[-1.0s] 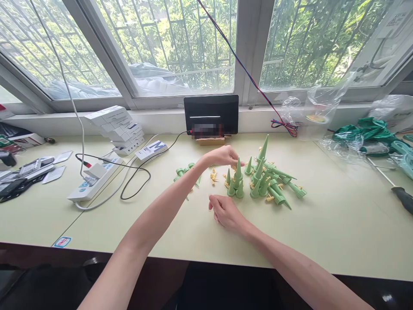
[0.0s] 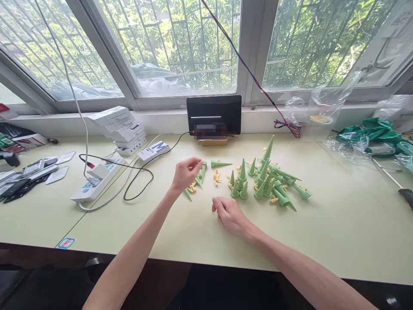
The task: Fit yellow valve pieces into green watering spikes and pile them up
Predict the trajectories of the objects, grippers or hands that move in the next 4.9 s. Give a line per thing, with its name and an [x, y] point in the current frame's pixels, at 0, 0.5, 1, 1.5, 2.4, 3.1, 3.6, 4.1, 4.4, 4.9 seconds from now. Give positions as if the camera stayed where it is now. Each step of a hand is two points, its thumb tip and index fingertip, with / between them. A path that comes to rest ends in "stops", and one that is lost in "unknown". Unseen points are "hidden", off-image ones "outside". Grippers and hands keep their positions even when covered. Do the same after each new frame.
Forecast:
green watering spike: hidden hidden [196, 172] [196, 172] [196, 175] [197, 175] [203, 186] [215, 199] [215, 199] [216, 196]
left hand: [204, 163]/[204, 166] [202, 174]/[205, 175] [194, 167]/[196, 164] [196, 168]/[197, 167] [195, 168]/[197, 168] [195, 168]/[196, 168] [198, 177]/[200, 175] [211, 193]/[215, 195] [212, 194]/[215, 202] [215, 208]/[218, 207]
right hand: [213, 198]/[215, 214] [214, 197]/[216, 212] [213, 199]/[216, 213] [213, 199]/[217, 214] [213, 199]/[217, 214] [213, 199]/[216, 214] [212, 202]/[213, 199] [213, 201]/[210, 197] [215, 199]/[213, 199] [217, 196]/[217, 199]

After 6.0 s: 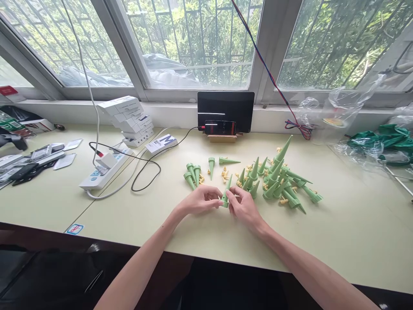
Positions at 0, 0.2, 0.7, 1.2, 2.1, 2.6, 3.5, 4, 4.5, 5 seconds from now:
green watering spike: [226, 194] [226, 194] [222, 191] [206, 171] [205, 172] [205, 171] [208, 172] [221, 181] [222, 186] [220, 185]
left hand: [225, 204]/[223, 203] [225, 206]/[222, 204] [223, 203]/[223, 201] [214, 182]/[210, 183] [214, 181]/[207, 185] [213, 180]/[205, 186] [213, 180]/[206, 186] [223, 192]/[220, 192] [223, 199]/[226, 192] [220, 199]/[221, 193]
right hand: [225, 190]/[227, 199] [225, 191]/[227, 199] [223, 190]/[221, 193] [229, 176]/[225, 175] [227, 173]/[225, 168] [227, 173]/[225, 167] [225, 198]/[216, 195] [226, 202]/[219, 204] [225, 202]/[221, 201] [227, 199]/[224, 197]

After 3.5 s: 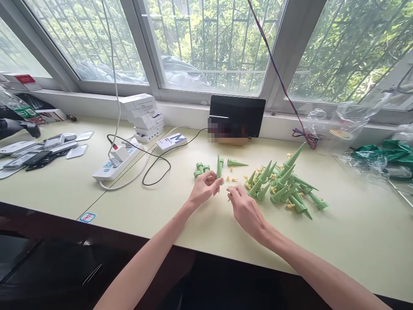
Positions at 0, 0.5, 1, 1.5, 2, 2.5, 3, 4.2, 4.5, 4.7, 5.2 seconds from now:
green watering spike: [219, 171] [231, 180] [232, 185] [230, 185] [229, 186] [230, 187] stops
left hand: [224, 179]/[216, 184] [233, 191]/[229, 191] [232, 198]/[235, 191] [230, 197]/[230, 193] [230, 199]/[226, 194] [232, 201]/[227, 196] [233, 202]/[230, 195] [234, 200]/[227, 196] [236, 202]/[228, 197] stops
right hand: [233, 197]/[225, 194] [236, 201]/[229, 202] [234, 201]/[231, 200] [237, 198]/[233, 196] [240, 195]/[236, 201] [241, 194]/[236, 196] [241, 195]/[237, 197] [239, 197]/[235, 197] [239, 197]/[235, 199] [239, 197]/[235, 200] [239, 196]/[237, 204]

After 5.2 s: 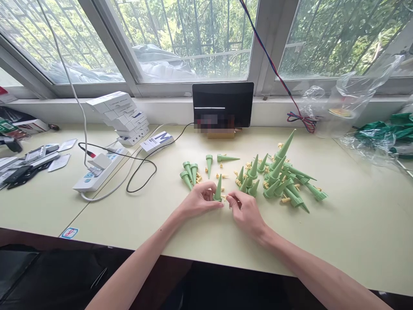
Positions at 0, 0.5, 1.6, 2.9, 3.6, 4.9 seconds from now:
left hand: [225, 205]/[214, 199] [223, 203]/[214, 199] [223, 205]/[221, 197] [223, 200]/[221, 197] [223, 201]/[222, 201] [225, 201]/[223, 202]

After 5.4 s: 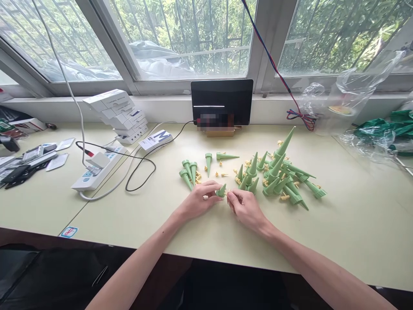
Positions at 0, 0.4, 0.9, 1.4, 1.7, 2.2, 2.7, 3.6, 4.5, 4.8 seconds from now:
left hand: [223, 197]/[226, 193] [224, 200]/[218, 203] [224, 199]/[224, 200] [224, 199]/[219, 203] [225, 200]/[224, 201] [225, 200]/[223, 202] [226, 199]/[227, 198] [226, 201]/[221, 202] [227, 200]/[226, 200] [226, 200]/[222, 203]

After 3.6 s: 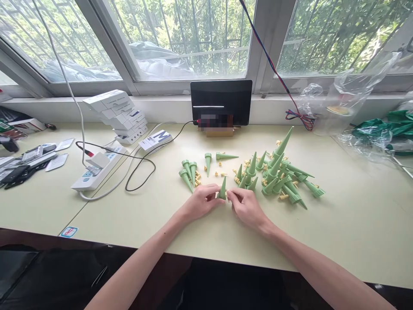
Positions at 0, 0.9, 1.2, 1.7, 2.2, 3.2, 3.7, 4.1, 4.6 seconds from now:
left hand: [226, 200]/[221, 202] [226, 199]/[226, 200] [226, 200]/[222, 203] [226, 200]/[217, 203] [225, 199]/[226, 200] [223, 195]/[231, 198] [224, 195]/[231, 198] [225, 195]/[232, 193] [225, 197]/[230, 194]
right hand: [228, 192]/[235, 205] [227, 190]/[231, 204] [228, 192]/[236, 205] [228, 191]/[234, 204] [228, 193]/[235, 206] [225, 200]/[224, 204] [224, 200]/[223, 205] [226, 199]/[226, 206] [227, 199]/[228, 209]

